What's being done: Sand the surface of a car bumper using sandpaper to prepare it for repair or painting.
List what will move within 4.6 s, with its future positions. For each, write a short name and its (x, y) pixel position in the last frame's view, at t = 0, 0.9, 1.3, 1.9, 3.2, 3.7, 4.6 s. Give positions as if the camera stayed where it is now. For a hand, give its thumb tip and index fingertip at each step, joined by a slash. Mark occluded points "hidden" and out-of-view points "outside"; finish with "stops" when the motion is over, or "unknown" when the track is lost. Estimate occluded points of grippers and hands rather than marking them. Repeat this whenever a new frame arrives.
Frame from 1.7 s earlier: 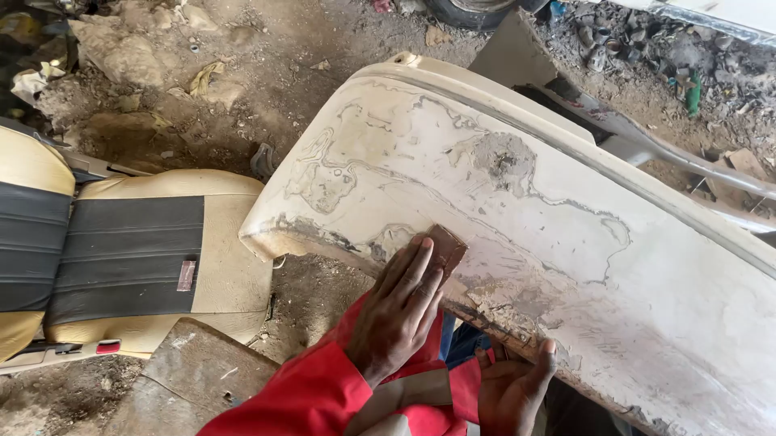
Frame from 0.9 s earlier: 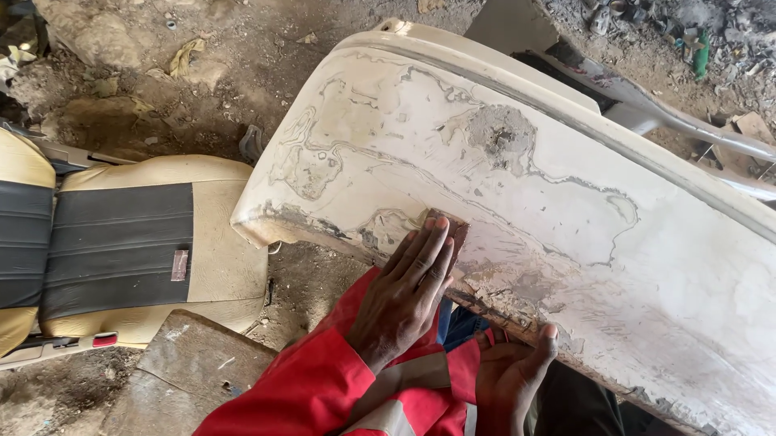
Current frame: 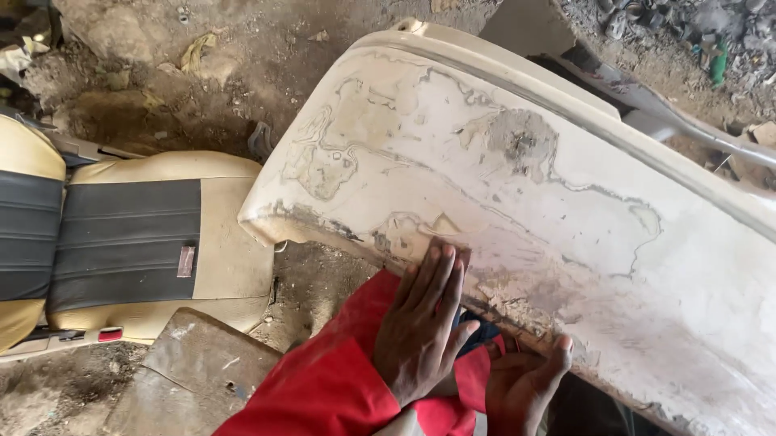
folded brown sandpaper: (449, 260) (452, 227) (449, 221) (435, 244) (431, 228) (440, 257) (437, 241)
left hand: (480, 322)/(462, 262) (486, 298)/(464, 230) (477, 287)/(461, 224) (467, 304)/(450, 241) (470, 292)/(448, 229) (476, 324)/(455, 260) (483, 303)/(453, 232)

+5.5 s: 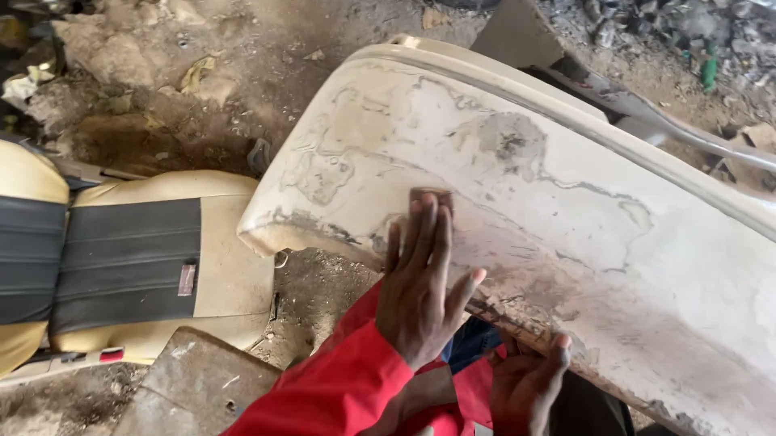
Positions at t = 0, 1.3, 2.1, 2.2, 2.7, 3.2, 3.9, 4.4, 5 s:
folded brown sandpaper: (430, 210) (431, 249) (430, 255) (427, 250) (427, 211) (419, 184) (397, 209) (398, 210) (410, 229)
left hand: (481, 272)/(445, 207) (479, 316)/(448, 243) (471, 328)/(444, 261) (473, 312)/(444, 243) (473, 276)/(442, 214) (458, 244)/(432, 185) (407, 239)/(403, 210) (407, 236)/(396, 212) (395, 254)/(383, 216)
right hand: (568, 342)/(533, 316) (569, 335)/(526, 307) (570, 335)/(527, 315) (565, 334)/(532, 311) (566, 338)/(528, 312) (564, 338)/(535, 310) (571, 338)/(537, 303) (467, 370)/(462, 360) (413, 237)/(431, 235)

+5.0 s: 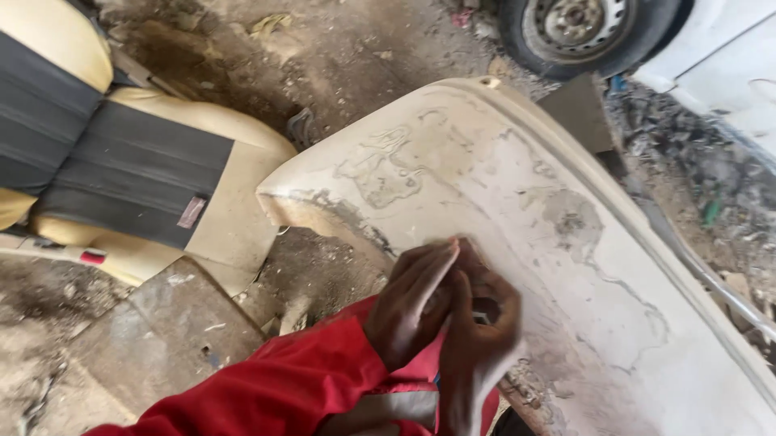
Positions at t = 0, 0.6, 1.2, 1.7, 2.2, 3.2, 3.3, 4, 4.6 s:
folded brown sandpaper: (467, 266) (534, 333) (513, 324) (498, 300) (501, 294) (501, 285) (500, 283) (489, 267) (493, 264)
left hand: (450, 285)/(453, 248) (364, 263)/(360, 222) (413, 260)/(389, 270) (407, 260)/(403, 260) (421, 281)/(414, 276) (419, 284)/(410, 272) (420, 284)/(410, 273) (417, 283)/(407, 270) (420, 284)/(409, 277)
right hand: (460, 273)/(477, 277) (547, 338)/(558, 358) (516, 322)/(546, 310) (500, 293)/(509, 303) (494, 278)/(513, 299) (496, 281)/(513, 284) (495, 277)/(510, 280) (478, 251)/(491, 266) (483, 249)/(497, 267)

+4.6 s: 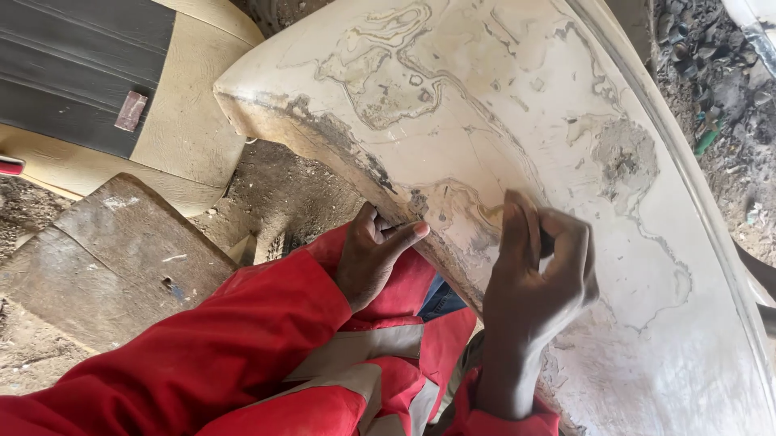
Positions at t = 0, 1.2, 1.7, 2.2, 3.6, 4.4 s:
folded brown sandpaper: (524, 219) (525, 220) (524, 225) (530, 249) (528, 230) (526, 214)
right hand: (513, 198)/(529, 224) (520, 196)/(525, 225) (520, 200)/(529, 231) (519, 225)/(533, 253) (515, 206)/(529, 228) (515, 194)/(528, 222)

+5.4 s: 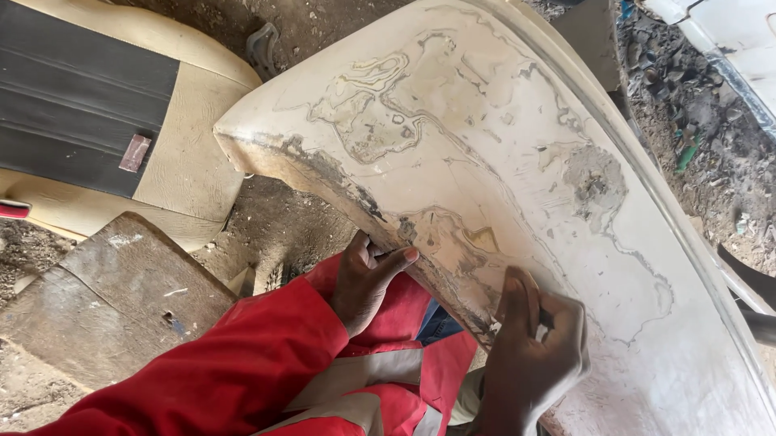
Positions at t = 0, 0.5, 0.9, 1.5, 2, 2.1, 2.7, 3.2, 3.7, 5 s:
folded brown sandpaper: (525, 294) (512, 259) (518, 270) (518, 274) (518, 279) (521, 291) (518, 302) (509, 247) (504, 225) (511, 249)
left hand: (413, 253)/(399, 237) (411, 251)/(400, 239) (412, 252)/(400, 238) (413, 252)/(384, 256) (410, 251)/(388, 253) (412, 251)/(391, 248) (411, 251)/(399, 237) (412, 249)/(387, 255) (412, 250)/(394, 228) (402, 254)/(388, 235)
right hand: (515, 273)/(526, 297) (502, 237)/(512, 266) (507, 247)/(516, 273) (506, 251)/(520, 281) (507, 258)/(520, 285) (514, 268)/(522, 297) (513, 287)/(529, 314) (496, 227)/(510, 254) (488, 199)/(509, 226) (497, 224)/(515, 250)

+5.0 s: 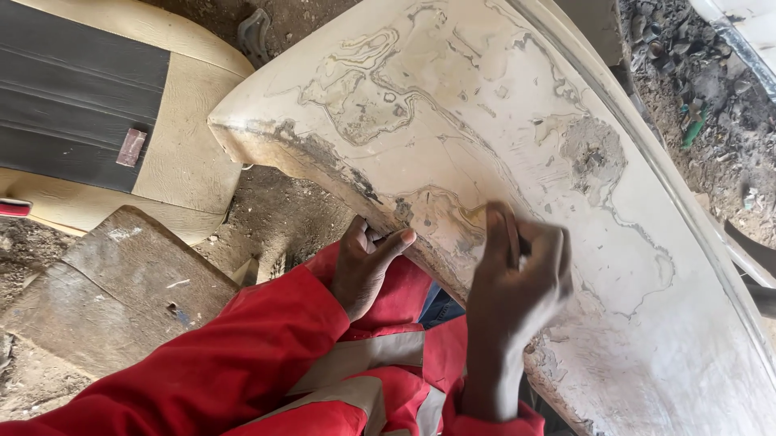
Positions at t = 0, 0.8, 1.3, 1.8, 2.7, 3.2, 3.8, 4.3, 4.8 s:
folded brown sandpaper: (506, 231) (501, 202) (516, 264) (513, 261) (517, 274) (512, 250) (499, 213) (502, 241) (509, 276)
right hand: (491, 207)/(510, 232) (487, 179)/(505, 203) (503, 240)/(515, 275) (503, 239)/(515, 271) (510, 257)/(518, 283) (500, 235)/(512, 256) (487, 194)/(505, 217) (491, 218)/(503, 244) (503, 263)/(512, 291)

